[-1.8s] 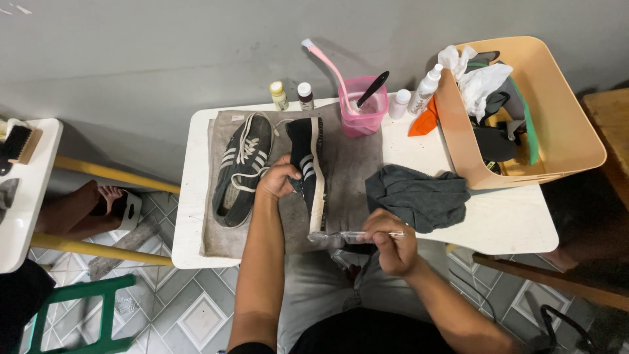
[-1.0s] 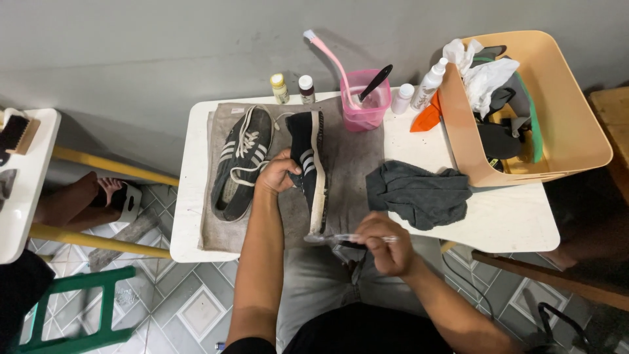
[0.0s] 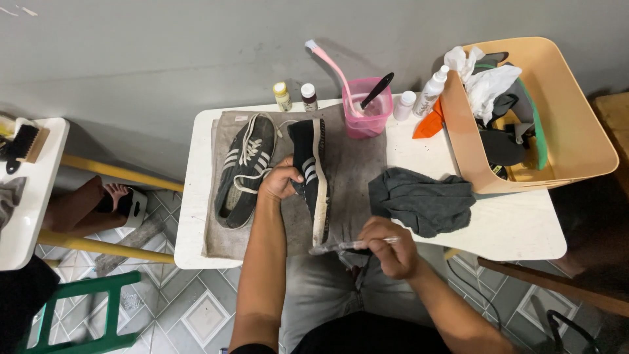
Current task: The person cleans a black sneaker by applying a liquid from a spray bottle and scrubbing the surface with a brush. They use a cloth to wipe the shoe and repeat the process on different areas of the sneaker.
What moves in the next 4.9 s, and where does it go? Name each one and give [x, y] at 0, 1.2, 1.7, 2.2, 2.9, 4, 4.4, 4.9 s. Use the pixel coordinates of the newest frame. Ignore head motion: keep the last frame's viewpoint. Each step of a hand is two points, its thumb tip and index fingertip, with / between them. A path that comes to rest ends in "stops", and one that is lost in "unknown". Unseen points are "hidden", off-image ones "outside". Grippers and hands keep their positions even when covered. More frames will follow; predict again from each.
black sneaker with white stripes: [311, 178] [309, 183] [308, 182] [309, 182] [314, 179] [316, 171] [316, 173] [320, 169]
clear toothbrush: [354, 245] [381, 106] [379, 110] [382, 106] [397, 106] stops
white spray bottle: [430, 92] [430, 92] [430, 92] [430, 92] [430, 92] [433, 85] [470, 79] [390, 187]
left hand: [299, 185]/[305, 173] [293, 186]/[308, 170] [293, 187]/[306, 171] [295, 185]/[307, 170] [306, 172]/[313, 160] [302, 166]/[313, 149] [302, 167]/[314, 150] [291, 166]/[307, 161]
right hand: [371, 240]/[363, 248] [385, 103]/[386, 102] [385, 107]/[385, 103] [385, 106]/[385, 105] [414, 99]/[404, 106] [425, 93]/[453, 59] [452, 77]/[490, 48] [381, 194]/[401, 159]

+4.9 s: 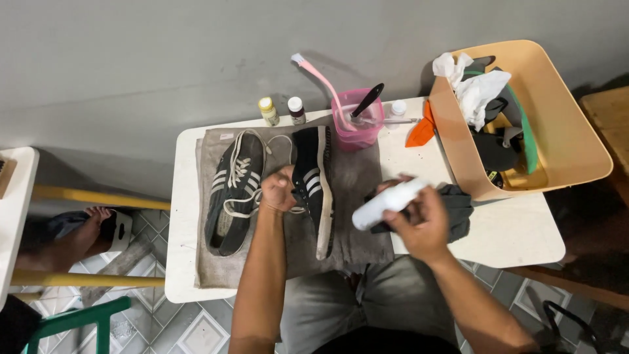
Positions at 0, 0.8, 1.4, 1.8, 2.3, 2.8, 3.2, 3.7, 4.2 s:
white spray bottle: [389, 204] [389, 216] [364, 209] [362, 193] [362, 160] [372, 184] [379, 247] [391, 192] [460, 124]
right hand: [382, 215]/[400, 178] [403, 203]/[388, 162] [361, 200]/[342, 187] [364, 188]/[347, 174] [362, 154]/[351, 139] [372, 179]/[362, 165] [378, 249]/[369, 228] [393, 185]/[384, 171] [466, 116]/[477, 89]

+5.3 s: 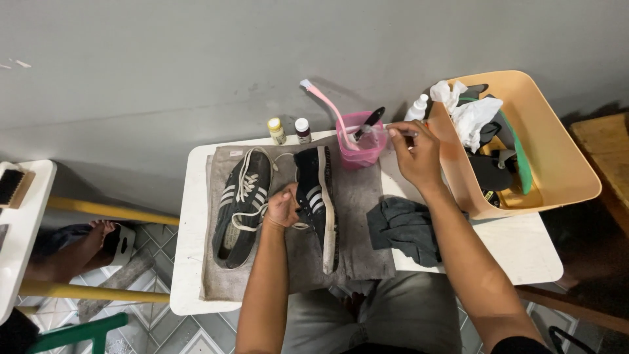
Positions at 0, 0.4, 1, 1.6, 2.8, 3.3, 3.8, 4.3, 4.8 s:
clear toothbrush: [385, 131] [388, 137] [352, 174] [353, 177] [360, 179] [378, 159] [387, 132] [381, 126] hidden
right hand: [392, 129]/[387, 125] [400, 129]/[397, 132] [369, 158]/[363, 164] [368, 164]/[360, 170] [374, 164]/[366, 170] [397, 151]/[386, 157] [397, 124]/[391, 129] [392, 132]/[396, 120] [367, 121]/[371, 98]

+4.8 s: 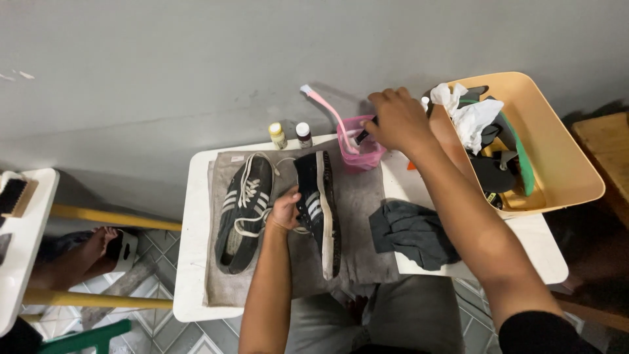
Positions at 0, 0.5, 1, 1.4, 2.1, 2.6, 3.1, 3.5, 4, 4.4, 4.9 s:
black-handled brush with white head: [366, 133] [377, 128] [385, 150] [383, 153] [394, 138] [340, 184] [339, 187] [340, 178] [339, 182] stops
left hand: [300, 196]/[313, 183] [302, 194]/[315, 183] [300, 195]/[316, 180] [299, 194]/[314, 180] [299, 195]/[312, 181] [300, 213]/[318, 194] [301, 217]/[316, 192] stops
right hand: [367, 124]/[371, 101] [384, 120]/[382, 120] [401, 150]/[400, 141] [404, 170]/[390, 162] [406, 152]/[403, 143] [348, 178]/[348, 182] [346, 185]/[349, 195] [347, 176]/[349, 185] [345, 180]/[347, 191] stops

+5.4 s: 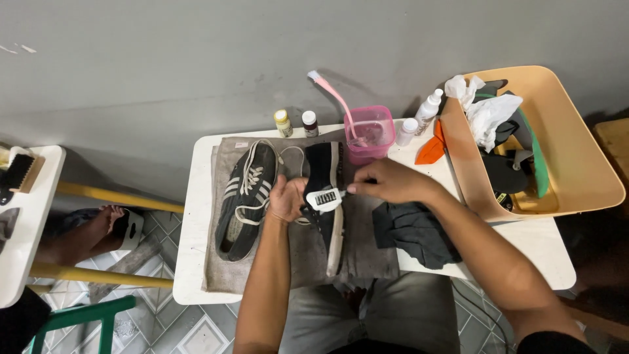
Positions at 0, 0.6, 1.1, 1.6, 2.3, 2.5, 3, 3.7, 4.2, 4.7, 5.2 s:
black-handled brush with white head: [344, 194] [398, 124] [381, 126] [376, 130] [385, 131] [388, 137] [356, 191] [338, 170] [339, 181] [350, 200] [353, 198]
left hand: [280, 172]/[317, 188] [284, 169]/[323, 182] [288, 172]/[321, 181] [289, 171]/[325, 180] [286, 171]/[322, 180] [287, 172]/[319, 179] [279, 175]/[322, 182] [270, 171]/[322, 184] [267, 165]/[317, 187] [267, 172]/[320, 187] [268, 171]/[325, 185]
right hand: [352, 187]/[360, 195] [408, 134]/[414, 130] [393, 129]/[399, 124] [384, 128]/[387, 130] [393, 133]/[392, 129] [394, 141]/[392, 132] [362, 195]/[355, 186] [343, 177]/[342, 168] [343, 187]/[338, 178] [357, 205]/[350, 197] [359, 204]/[355, 195]

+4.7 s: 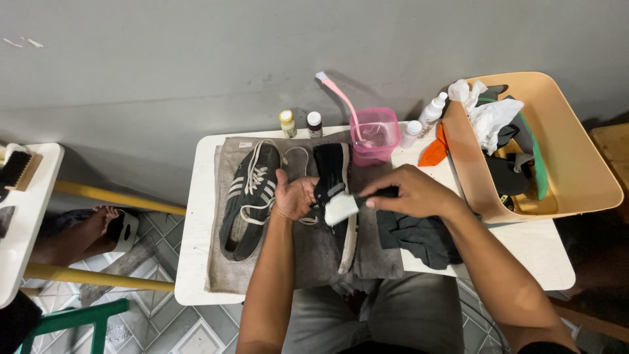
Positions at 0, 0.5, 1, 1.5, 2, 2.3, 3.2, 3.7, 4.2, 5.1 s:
white spray bottle: [431, 113] [431, 113] [431, 113] [437, 113] [463, 153] [378, 201] [380, 201] [378, 184] [452, 108] [442, 115]
black-handled brush with white head: [361, 200] [363, 198] [403, 133] [385, 140] [385, 140] [385, 140] [385, 140] [385, 140] [385, 140] [394, 129]
left hand: [273, 172]/[325, 188] [275, 171]/[331, 185] [292, 177]/[316, 192] [293, 178]/[314, 190] [291, 182]/[318, 191] [287, 180]/[323, 187] [290, 177]/[332, 184] [289, 178]/[330, 185] [300, 168]/[326, 179] [297, 169]/[330, 175]
right hand: [368, 204]/[360, 196] [370, 203]/[366, 195] [407, 142]/[412, 132] [433, 124]/[448, 96] [457, 154]/[474, 134] [371, 203]/[354, 176] [367, 188]/[351, 174] [367, 168]/[352, 153] [440, 111]/[455, 91] [406, 126]/[399, 123]

